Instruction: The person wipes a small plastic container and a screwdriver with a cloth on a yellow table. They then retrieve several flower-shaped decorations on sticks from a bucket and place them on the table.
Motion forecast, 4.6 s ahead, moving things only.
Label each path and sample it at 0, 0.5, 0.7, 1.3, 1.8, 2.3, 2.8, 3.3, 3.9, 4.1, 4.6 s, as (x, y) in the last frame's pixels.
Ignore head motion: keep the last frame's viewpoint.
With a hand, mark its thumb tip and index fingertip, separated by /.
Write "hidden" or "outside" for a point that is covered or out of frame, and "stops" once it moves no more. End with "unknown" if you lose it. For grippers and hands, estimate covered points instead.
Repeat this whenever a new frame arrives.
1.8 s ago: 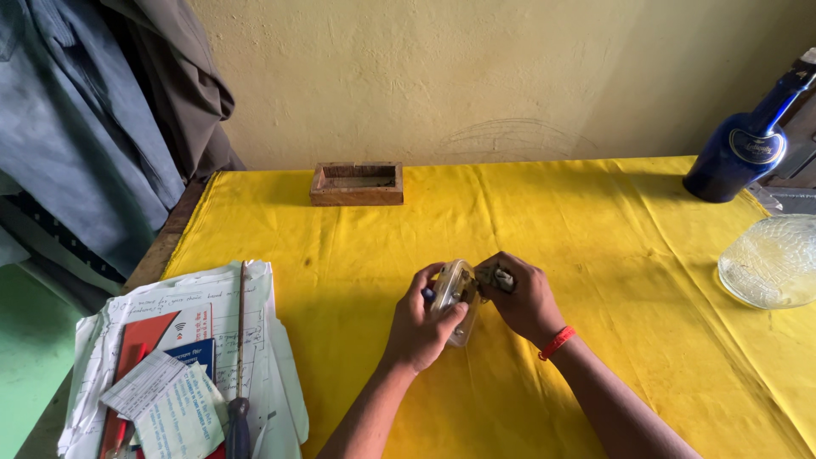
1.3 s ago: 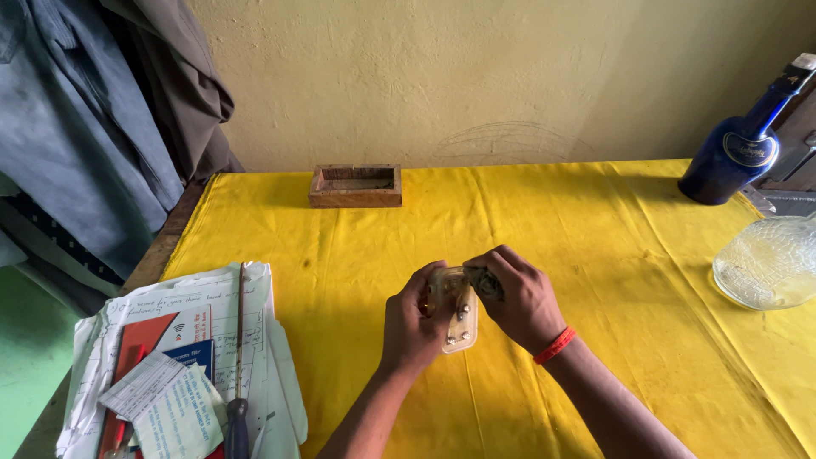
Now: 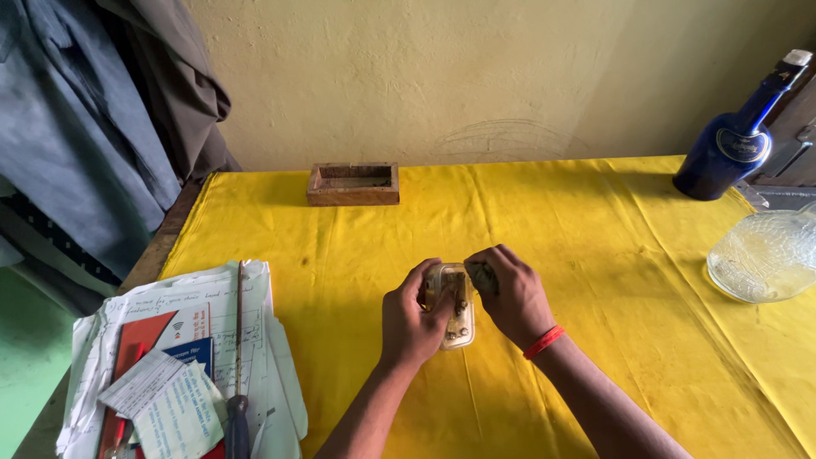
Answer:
small translucent plastic container with screws: (453, 306) (447, 307) (446, 306) (446, 306) (455, 309) (439, 304) (442, 304) (435, 297) stops
crumpled dark grey cloth: (481, 277) (482, 300) (484, 293) (479, 286) (484, 276) (469, 303) (469, 292) (468, 306) (475, 292) (477, 292) (469, 295)
left hand: (451, 289)/(439, 265) (442, 287)/(430, 266) (439, 286)/(427, 266) (441, 285)/(430, 266) (453, 290)/(444, 270) (429, 282)/(418, 268) (435, 286)/(422, 269) (432, 281)/(417, 267) (429, 275)/(422, 261) (428, 271)/(440, 277) (424, 272)/(439, 267)
right hand: (482, 280)/(473, 262) (467, 310)/(476, 314) (471, 303)/(475, 305) (465, 293)/(465, 271) (474, 282)/(463, 266) (473, 321)/(446, 265) (456, 295)/(452, 261) (466, 329)/(445, 292) (462, 295)/(455, 287) (459, 300)/(457, 292) (443, 311)/(461, 292)

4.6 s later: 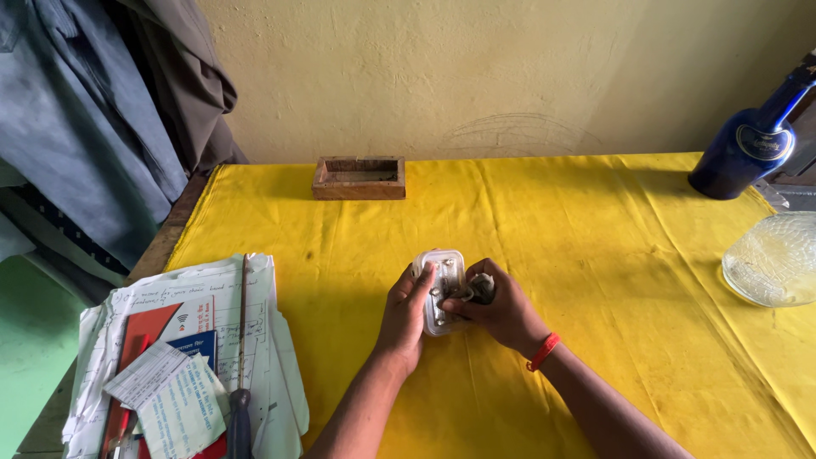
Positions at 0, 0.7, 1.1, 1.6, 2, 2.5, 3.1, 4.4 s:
crumpled dark grey cloth: (474, 289) (503, 276) (497, 279) (475, 295) (462, 308) stops
left hand: (430, 266)/(445, 261) (423, 266)/(436, 258) (416, 262)/(425, 247) (420, 263)/(425, 247) (418, 263)/(421, 248) (415, 264)/(421, 253) (413, 263)/(419, 250) (423, 262)/(425, 249)
right hand: (448, 305)/(466, 287) (487, 268)/(475, 278) (488, 283)/(485, 276) (459, 308)/(455, 292) (454, 318)/(449, 295) (452, 316)/(452, 291) (460, 313)/(445, 294) (438, 317)/(456, 304)

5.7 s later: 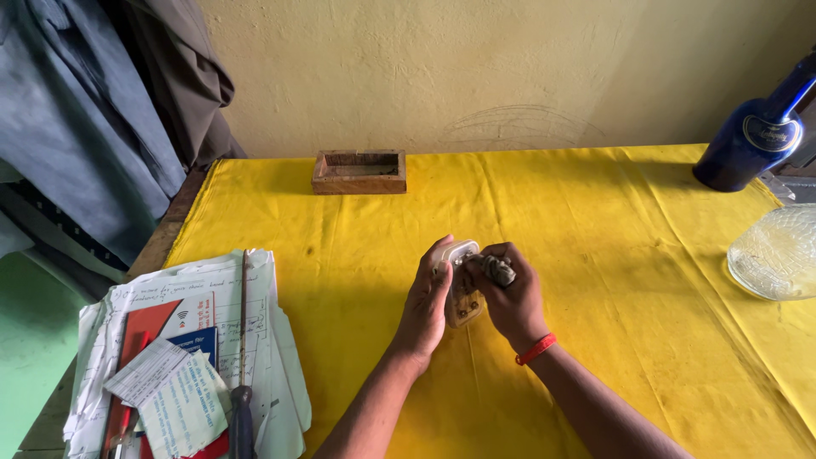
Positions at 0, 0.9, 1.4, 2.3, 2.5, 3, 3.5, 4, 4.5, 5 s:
small translucent plastic container with screws: (459, 283) (460, 284) (461, 289) (441, 285) (439, 284) (449, 292) (452, 294) (457, 298) (468, 304) (459, 286)
crumpled dark grey cloth: (492, 269) (482, 274) (482, 277) (478, 289) (477, 290) (490, 271) (491, 277) (492, 279) (500, 290) (506, 281)
left hand: (447, 262)/(451, 239) (445, 263)/(449, 240) (449, 264)/(456, 244) (405, 246)/(455, 270) (401, 247)/(451, 272) (446, 286)/(448, 249) (451, 288)/(449, 251) (457, 295)/(454, 252) (470, 311)/(467, 256) (444, 293)/(447, 237)
right hand: (471, 266)/(480, 261) (470, 277)/(477, 259) (471, 280)/(475, 256) (481, 292)/(469, 267) (483, 294)/(468, 268) (475, 272)/(473, 273) (477, 270)/(474, 265) (483, 264)/(482, 265) (495, 261)/(486, 272) (507, 255)/(499, 264)

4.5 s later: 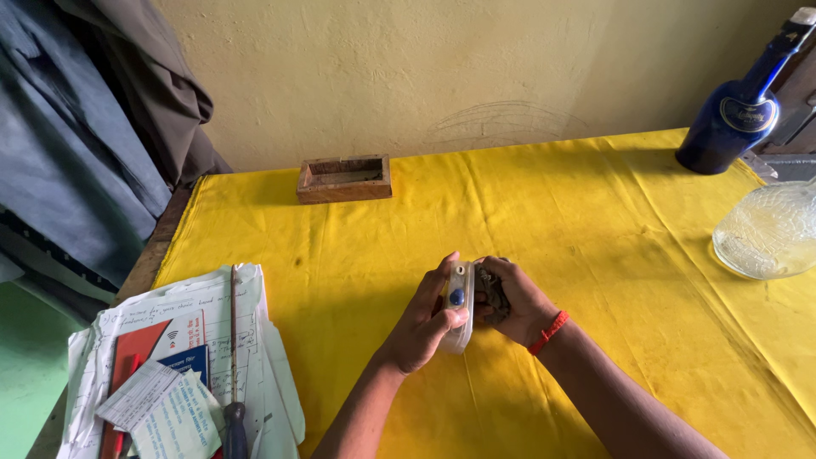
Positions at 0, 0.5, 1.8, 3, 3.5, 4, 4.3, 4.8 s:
small translucent plastic container with screws: (459, 305) (448, 288) (434, 290) (439, 289) (429, 287) (426, 287) (429, 288) (430, 293)
crumpled dark grey cloth: (491, 289) (497, 280) (475, 275) (478, 274) (485, 271) (457, 292) (457, 304) (459, 311)
left hand: (461, 312)/(456, 257) (433, 295)/(435, 240) (425, 280)/(428, 245) (429, 274)/(440, 250) (407, 266)/(427, 260) (402, 265)/(424, 264) (409, 268)/(426, 264) (410, 267)/(431, 269)
right hand: (485, 261)/(477, 273) (497, 254)/(489, 264) (461, 273)/(459, 259) (458, 274)/(454, 260) (479, 250)/(472, 266) (449, 297)/(442, 277) (461, 310)/(441, 287) (466, 313)/(442, 291)

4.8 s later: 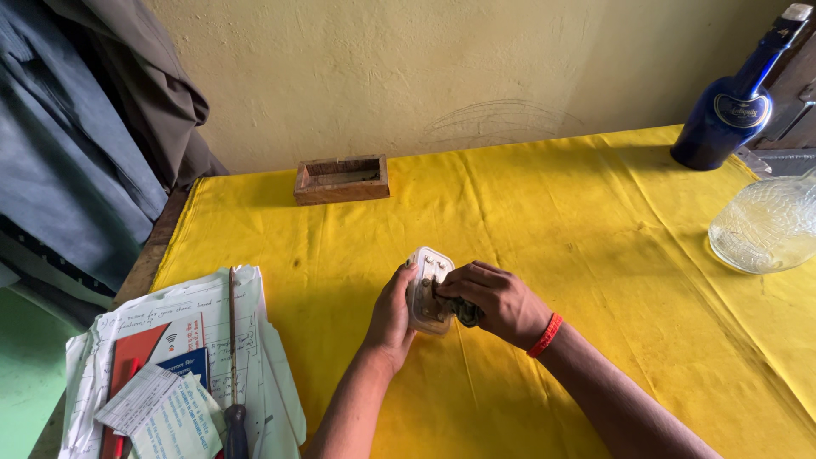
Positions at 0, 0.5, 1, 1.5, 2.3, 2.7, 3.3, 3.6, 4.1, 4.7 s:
small translucent plastic container with screws: (431, 291) (430, 287) (429, 292) (416, 283) (425, 281) stops
crumpled dark grey cloth: (460, 309) (465, 292) (455, 314) (477, 276) (458, 288) (462, 294) stops
left hand: (410, 266)/(431, 267) (418, 269)/(427, 254) (414, 270)/(429, 264) (395, 261)/(420, 259) (411, 265)/(416, 244) (415, 263)/(421, 242) (410, 261)/(420, 247) (418, 262)/(424, 242) (416, 261)/(425, 244) (407, 261)/(418, 245)
right hand: (467, 310)/(443, 289) (446, 299)/(454, 291) (456, 316)/(444, 297) (461, 276)/(463, 271) (445, 287)/(437, 270) (449, 285)/(434, 276) (451, 280)/(437, 273) (452, 282)/(437, 274) (453, 280)/(436, 275) (462, 270)/(441, 272)

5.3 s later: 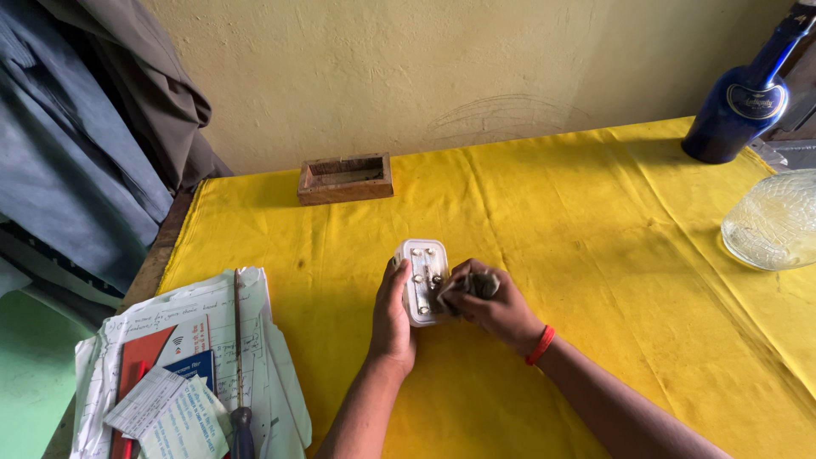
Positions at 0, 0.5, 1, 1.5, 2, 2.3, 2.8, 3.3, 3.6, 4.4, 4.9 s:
small translucent plastic container with screws: (425, 282) (432, 285) (446, 289) (424, 277) (422, 281) (425, 282) (420, 280) (428, 279) (438, 266) (354, 216) (351, 207)
crumpled dark grey cloth: (468, 287) (468, 295) (487, 276) (470, 285) (461, 306) (462, 306) (457, 305) (470, 288) (478, 280) stops
left hand: (402, 264)/(417, 255) (417, 267)/(423, 253) (443, 269)/(447, 248) (402, 261)/(414, 249) (412, 269)/(411, 246) (416, 272)/(415, 247) (404, 268)/(409, 249) (436, 285)/(420, 257) (450, 292)/(439, 259) (329, 224)/(318, 217) (323, 196)/(318, 193)
right hand: (449, 294)/(452, 287) (447, 295)/(448, 279) (462, 271)/(468, 272) (449, 284)/(452, 282) (439, 319)/(442, 302) (437, 309)/(444, 297) (434, 307)/(442, 299) (451, 290)/(457, 265) (459, 276)/(464, 270) (458, 273)/(461, 278) (459, 276)/(462, 280)

